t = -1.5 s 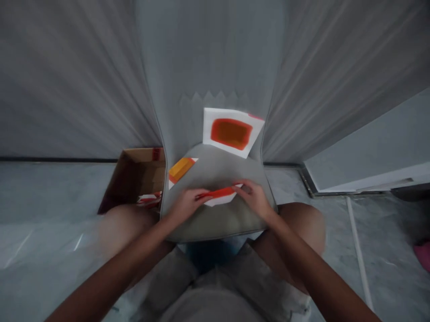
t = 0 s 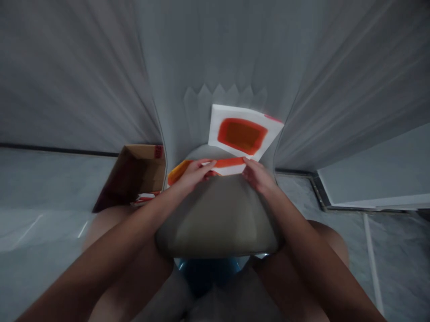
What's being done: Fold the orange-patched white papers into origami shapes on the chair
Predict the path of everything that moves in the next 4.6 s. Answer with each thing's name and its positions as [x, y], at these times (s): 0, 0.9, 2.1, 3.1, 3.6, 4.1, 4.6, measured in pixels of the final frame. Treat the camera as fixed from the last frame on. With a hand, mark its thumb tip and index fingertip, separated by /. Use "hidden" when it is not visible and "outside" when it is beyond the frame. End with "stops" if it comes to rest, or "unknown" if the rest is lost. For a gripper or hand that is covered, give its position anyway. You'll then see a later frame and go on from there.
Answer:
folded orange-patched white paper: [228, 166] [225, 181] [237, 194] [231, 178] [233, 175] [224, 172] [222, 166]
left hand: [217, 163]/[217, 165] [211, 176]/[211, 184] [228, 184]/[226, 186] [228, 176]/[226, 179] [225, 171]/[228, 176] [216, 176]/[215, 178] [206, 160]/[207, 162]
right hand: [242, 158]/[240, 161] [235, 187]/[242, 174] [234, 190]/[233, 188] [236, 166]/[236, 172] [245, 163]/[243, 165] [237, 166]/[237, 167] [237, 168]/[236, 169]

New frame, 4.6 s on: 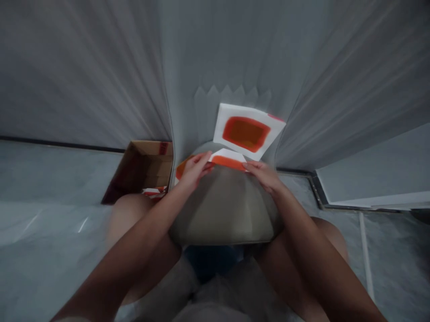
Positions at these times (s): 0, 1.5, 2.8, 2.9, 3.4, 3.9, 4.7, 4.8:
folded orange-patched white paper: [228, 160] [224, 162] [225, 163] [224, 165] [232, 157] [233, 158] stops
left hand: [213, 154]/[213, 157] [209, 153]/[211, 155] [223, 160]/[223, 164] [224, 161]/[224, 166] [235, 171]/[234, 175] [236, 172]/[235, 177] [233, 168]/[234, 174] [231, 168]/[232, 173]
right hand: [242, 163]/[240, 164] [235, 170]/[228, 171] [232, 167]/[231, 168] [233, 166]/[231, 169] [237, 162]/[234, 164] [236, 164]/[236, 164] [236, 166]/[235, 168] [235, 166]/[235, 168]

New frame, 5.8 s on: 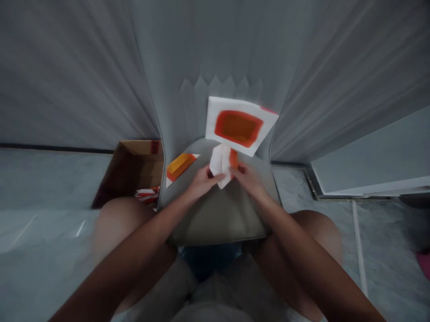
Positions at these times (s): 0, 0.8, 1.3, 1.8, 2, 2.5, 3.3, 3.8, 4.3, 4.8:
folded orange-patched white paper: [224, 164] [224, 163] [221, 174] [214, 186] [214, 187] [218, 199] [220, 195] [220, 197] [221, 193] [221, 192]
left hand: [227, 175]/[224, 167] [224, 173]/[222, 170] [218, 184]/[217, 179] [203, 190]/[205, 176] [208, 203]/[210, 192] [201, 212]/[205, 198] [204, 207]/[210, 201] [204, 208]/[208, 203] [206, 197]/[207, 196] [206, 195]/[204, 194]
right hand: [228, 166]/[227, 166] [229, 172]/[229, 174] [232, 169]/[240, 161] [230, 189]/[226, 182] [225, 196]/[223, 186] [230, 216]/[229, 202] [235, 205]/[229, 200] [236, 209]/[230, 204] [236, 198]/[233, 198] [235, 193]/[235, 194]

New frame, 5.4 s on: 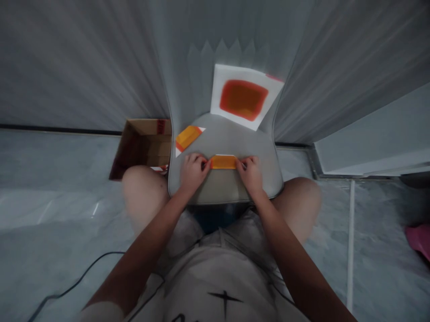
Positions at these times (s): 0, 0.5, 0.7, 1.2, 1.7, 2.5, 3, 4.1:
left hand: [210, 161]/[206, 163] [210, 160]/[206, 162] [210, 160]/[206, 162] [210, 160]/[207, 162] [210, 161]/[209, 158] [217, 175]/[222, 161] [213, 179]/[213, 160] [218, 175]/[217, 157]
right hand: [238, 160]/[239, 164] [238, 160]/[239, 163] [238, 159]/[239, 162] [238, 160]/[240, 163] [238, 160]/[240, 160] [217, 176]/[221, 161] [231, 178]/[238, 163] [237, 168]/[237, 161]

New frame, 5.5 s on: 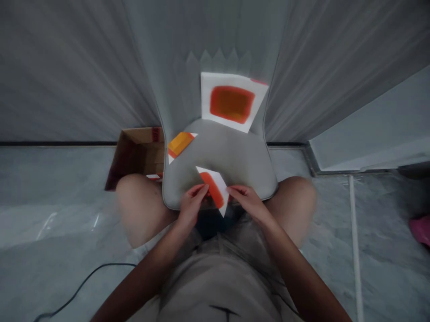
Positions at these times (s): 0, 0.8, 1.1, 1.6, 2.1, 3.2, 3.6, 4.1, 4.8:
folded orange-patched white paper: [215, 189] [191, 125] [183, 139] [181, 141] [179, 141] [181, 140] [178, 138] [179, 142] [179, 142]
orange-patched white paper sheet: [232, 103] [232, 103] [232, 103] [232, 103] [227, 103] [216, 126] [215, 175] [218, 195] [220, 163]
left hand: [209, 184]/[208, 185] [188, 170]/[195, 171] [176, 153]/[178, 147] [184, 157]/[182, 147] [184, 158]/[182, 147] [182, 158]/[181, 145] [185, 163]/[184, 144] [194, 200]/[204, 190] [196, 169]/[205, 166]
right hand: [227, 188]/[224, 192] [193, 133]/[198, 138] [185, 145]/[185, 149] [209, 185]/[203, 179] [227, 110]/[227, 98] [232, 135]/[227, 133] [242, 179]/[235, 175] [239, 194]/[232, 187] [244, 169]/[235, 166]

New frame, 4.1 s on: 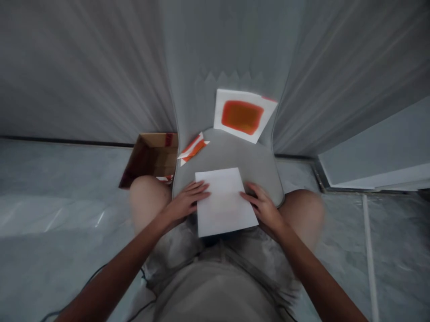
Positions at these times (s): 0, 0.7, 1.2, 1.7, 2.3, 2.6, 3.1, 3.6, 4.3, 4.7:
orange-patched white paper sheet: [224, 201] [228, 170] [226, 166] stops
left hand: [201, 204]/[211, 194] [206, 174]/[214, 171] [208, 169]/[206, 172] [214, 176]/[217, 166] [215, 177]/[216, 169] [212, 175]/[215, 167] stops
right hand: [245, 201]/[239, 194] [251, 177]/[242, 173] [243, 166]/[246, 174] [246, 165]/[247, 163] [234, 172]/[233, 163] [233, 172]/[232, 163] [233, 172]/[232, 162] [236, 171]/[236, 161] stops

